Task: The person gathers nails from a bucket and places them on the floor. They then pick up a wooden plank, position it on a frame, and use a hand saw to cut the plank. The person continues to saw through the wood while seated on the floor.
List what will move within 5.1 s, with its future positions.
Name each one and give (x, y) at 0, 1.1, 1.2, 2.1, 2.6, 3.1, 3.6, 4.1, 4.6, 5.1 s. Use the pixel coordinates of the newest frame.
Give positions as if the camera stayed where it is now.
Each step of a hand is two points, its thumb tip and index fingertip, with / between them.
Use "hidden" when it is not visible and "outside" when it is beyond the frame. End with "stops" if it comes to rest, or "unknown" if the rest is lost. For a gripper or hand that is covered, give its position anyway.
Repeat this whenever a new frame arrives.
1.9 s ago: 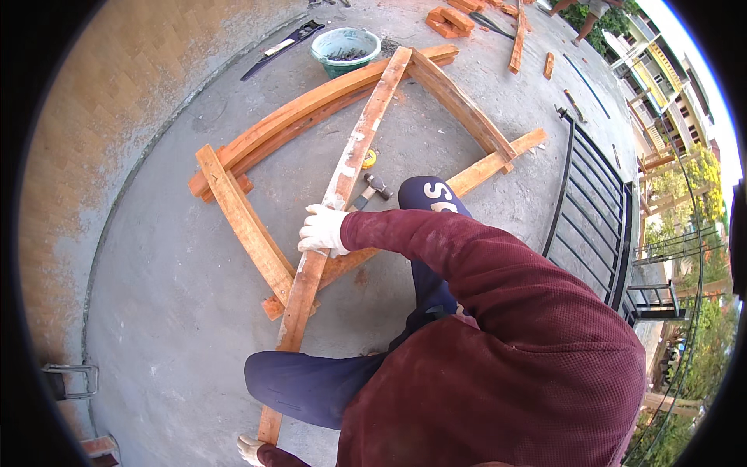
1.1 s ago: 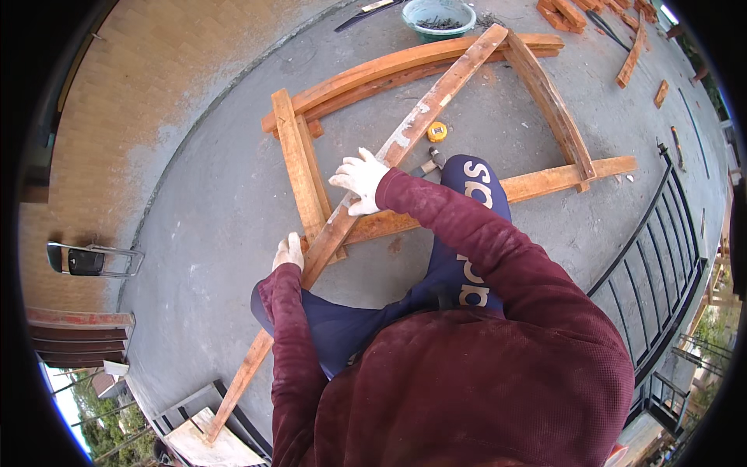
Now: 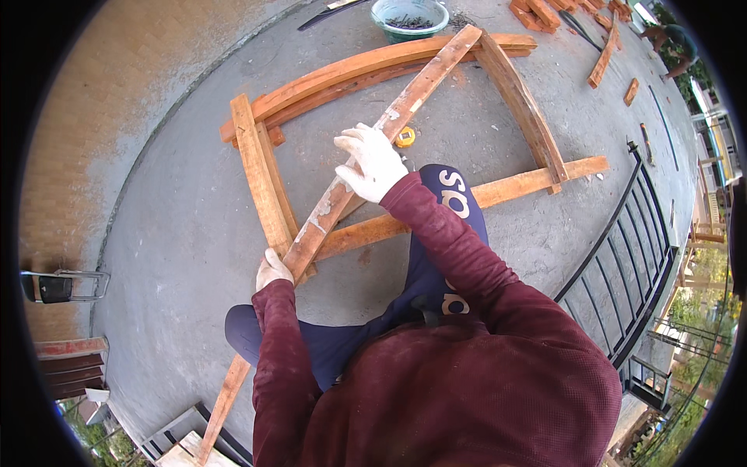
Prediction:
long paint-stained wooden plank: (327, 212) (342, 213) stops
black hand saw: (330, 11) (330, 11) (330, 11) (330, 11) (330, 11) (330, 11) (330, 11) outside outside hidden
left hand: (268, 248)/(270, 260) (271, 281)/(256, 284) (305, 318)/(301, 314) (496, 153)/(450, 171) (431, 113)/(418, 154) (514, 1)/(508, 17) outside outside outside outside
right hand: (342, 169)/(340, 143) (482, 200)/(485, 187) (513, 278)/(511, 276) (658, 98)/(649, 92) (610, 63)/(598, 66) outside outside outside outside unknown

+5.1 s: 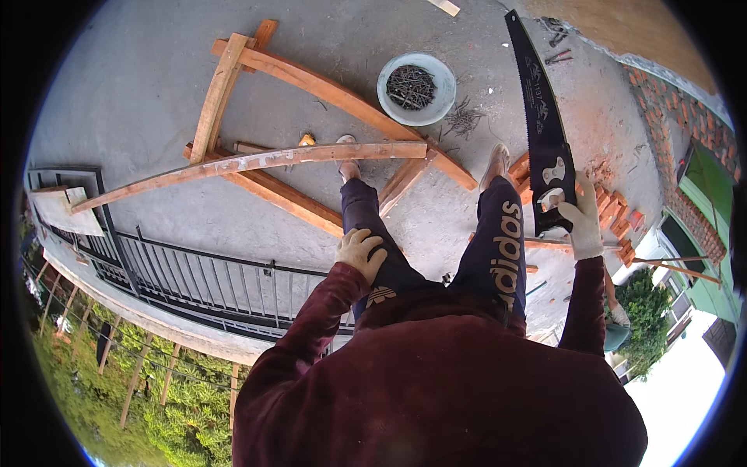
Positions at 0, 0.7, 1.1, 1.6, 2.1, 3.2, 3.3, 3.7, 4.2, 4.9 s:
long paint-stained wooden plank: (231, 165) (231, 165) (231, 165) (231, 165) (231, 165) (374, 104) (382, 104) (367, 108) (367, 118) (386, 113)
black hand saw: (544, 128) (516, 267) (506, 250) (475, 212) (479, 201) (463, 222) (464, 220) (465, 205) (446, 204) (415, 202)
light blue bucket of nails: (416, 89) (416, 89) (416, 89) (370, 83) (397, 66) (387, 79) stops
left hand: (383, 252)/(379, 239) (268, 252)/(263, 251) (349, 138)/(346, 134) (358, 75)/(333, 62) (373, 57)/(360, 50) (390, 162)/(388, 140) (395, 161)/(394, 139) (390, 161)/(389, 141) (408, 151)/(410, 134) (420, 146)/(424, 138)
right hand: (563, 205)/(571, 171) (511, 286)/(522, 266) (492, 276)/(494, 271) (478, 247)/(476, 247) (482, 227)/(483, 225) (454, 233)/(476, 224) (453, 234)/(474, 224) (445, 231)/(463, 222) (421, 244)/(446, 235) (390, 244)/(410, 233)

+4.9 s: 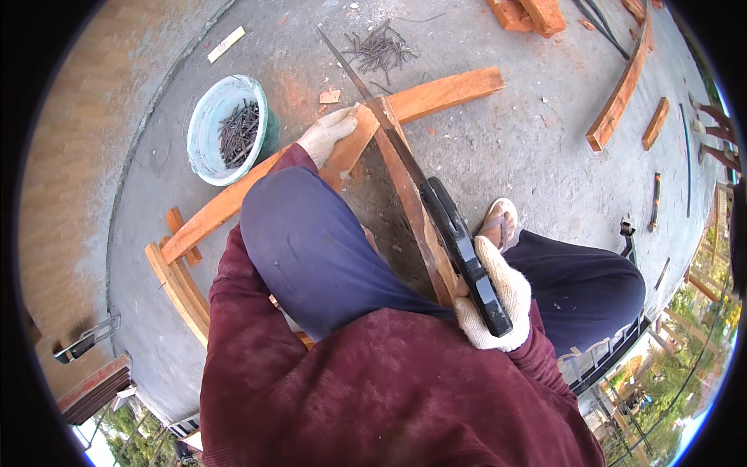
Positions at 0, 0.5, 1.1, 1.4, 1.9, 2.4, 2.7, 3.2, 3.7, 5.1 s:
long paint-stained wooden plank: (348, 152) (343, 149) (322, 155) (345, 130) (368, 114) (363, 119) (363, 120) (367, 116) (371, 116) (365, 119)
black hand saw: (420, 181) (426, 188) (430, 198) (429, 208) (416, 217) (413, 214) (419, 226) (404, 188) (412, 216) (406, 188)
left hand: (354, 119)/(359, 110) (339, 111)/(339, 112) (285, 145)/(284, 149) (335, 111)/(327, 121) (357, 97)/(346, 106) (347, 103)/(341, 101) (347, 102)/(339, 110) (349, 104)/(343, 98) (365, 116)/(354, 106) (354, 92)/(332, 111)
right hand: (464, 302)/(473, 244) (470, 307)/(480, 249) (461, 298)/(473, 245) (455, 306)/(471, 252) (445, 320)/(460, 271) (444, 311)/(456, 263) (452, 329)/(464, 280) (438, 282)/(449, 236) (442, 314)/(456, 267) (436, 281)/(443, 238)

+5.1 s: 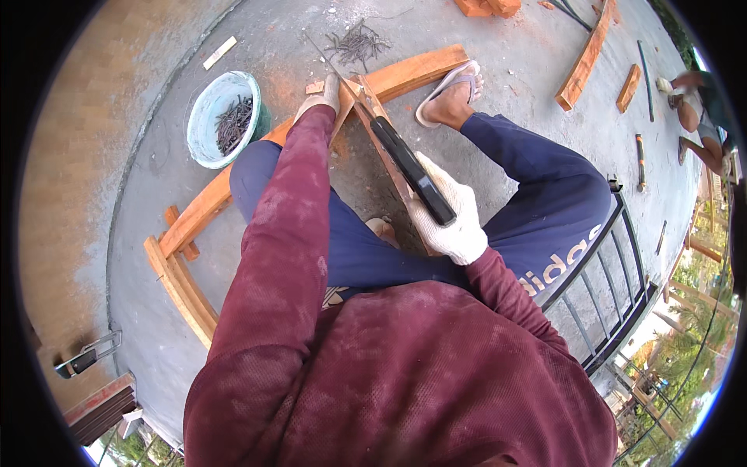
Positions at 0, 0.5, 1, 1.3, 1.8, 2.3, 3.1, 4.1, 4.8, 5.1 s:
long paint-stained wooden plank: (345, 100) (347, 97) (350, 98) (347, 100) (340, 103) (345, 100) (340, 102) (346, 97) (360, 87) (369, 88)
black hand saw: (377, 124) (395, 157) (402, 154) (370, 113) (379, 137) (399, 149) (377, 127) (405, 122) (426, 116) (407, 82)
left hand: (333, 75)/(316, 98) (332, 74)/(317, 94) (333, 72)/(317, 97) (332, 75)/(317, 101) (331, 75)/(316, 98) (320, 79)/(317, 101) (320, 77)/(317, 98) (327, 81)/(305, 96) (347, 71)/(336, 91) (351, 70)/(344, 90)
right hand: (416, 208)/(417, 166) (436, 251)/(439, 199) (439, 238)/(440, 188) (417, 196)/(416, 150) (427, 214)/(425, 167) (437, 225)/(433, 177) (419, 210)/(418, 164) (446, 207)/(448, 162) (469, 205)/(471, 161) (453, 162)/(451, 129)

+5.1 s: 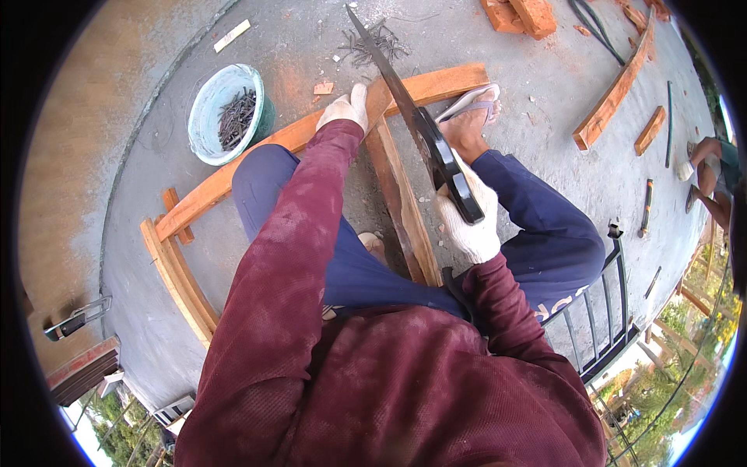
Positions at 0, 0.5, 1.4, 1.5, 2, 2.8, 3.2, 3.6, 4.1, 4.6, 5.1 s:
black hand saw: (414, 114) (413, 101) (446, 191) (442, 181) (404, 101) (440, 189) (447, 190) (399, 110) (405, 107) (397, 94) (397, 77)
right hand: (448, 209)/(453, 172) (443, 195)/(445, 170) (478, 297)/(486, 245) (477, 292)/(484, 236) (435, 185)/(439, 148) (459, 257)/(465, 215) (468, 269)/(474, 225) (436, 199)/(441, 160) (439, 198)/(442, 159) (431, 183)/(434, 146) (428, 161)/(430, 130)

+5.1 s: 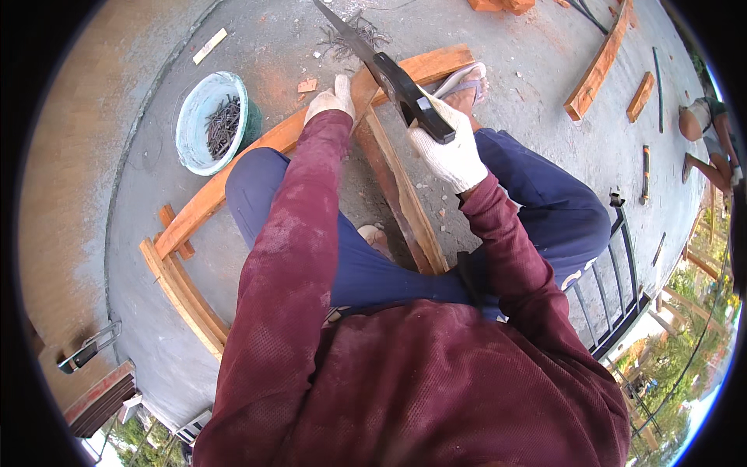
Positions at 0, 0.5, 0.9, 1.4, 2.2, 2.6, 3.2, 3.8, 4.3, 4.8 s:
black hand saw: (377, 65) (391, 87) (424, 157) (443, 182) (389, 87) (395, 81) (387, 72) (383, 74) (387, 70) (398, 90)
right hand: (419, 147)/(418, 116) (431, 166)/(428, 134) (466, 240)/(466, 194) (478, 265)/(479, 219) (439, 180)/(436, 147) (434, 169)/(432, 135) (429, 157)/(426, 135) (423, 154)/(423, 117) (426, 156)/(422, 122) (438, 183)/(435, 144)

